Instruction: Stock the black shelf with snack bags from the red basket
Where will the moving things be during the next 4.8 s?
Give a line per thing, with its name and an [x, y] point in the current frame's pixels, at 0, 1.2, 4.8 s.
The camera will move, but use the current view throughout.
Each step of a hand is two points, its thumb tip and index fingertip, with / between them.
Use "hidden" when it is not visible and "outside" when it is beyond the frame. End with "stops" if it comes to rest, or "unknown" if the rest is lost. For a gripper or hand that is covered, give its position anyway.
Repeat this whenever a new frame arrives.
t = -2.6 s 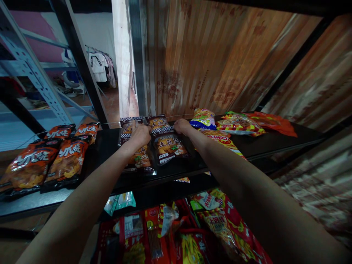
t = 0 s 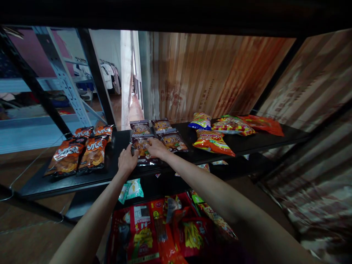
red snack bag with white label: [141, 231] [141, 231] [148, 234]
left hand: [136, 150]/[132, 145] [136, 149]/[135, 146] [143, 246]/[143, 244]
right hand: [147, 144]/[146, 141] [149, 144]/[148, 139] [161, 251]/[159, 233]

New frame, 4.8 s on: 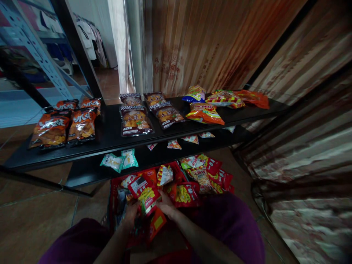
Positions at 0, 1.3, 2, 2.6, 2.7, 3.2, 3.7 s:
red snack bag with yellow fries picture: [184, 194] [184, 194] [175, 193] [174, 195] [174, 198] hidden hidden
left hand: [140, 201]/[140, 200] [142, 204]/[144, 203] [140, 202]/[139, 200] [150, 217]/[149, 215] [150, 217]/[150, 215] [150, 213]/[151, 207] [150, 214]/[150, 211]

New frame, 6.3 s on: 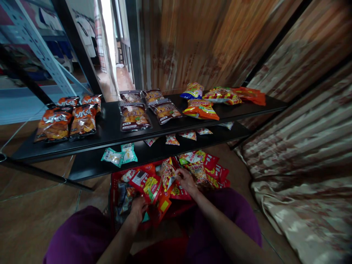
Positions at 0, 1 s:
yellow-red striped snack bag: [168, 174] [156, 185]
left hand: [145, 197]/[144, 196] [146, 175]/[148, 176]
right hand: [176, 176]/[176, 177] [171, 189]/[169, 185]

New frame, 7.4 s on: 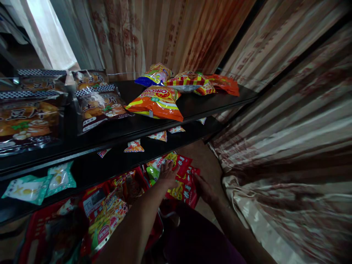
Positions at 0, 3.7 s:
green snack bag: [158, 168] [191, 180]
right hand: [194, 174]/[191, 177] [195, 173]/[195, 168]

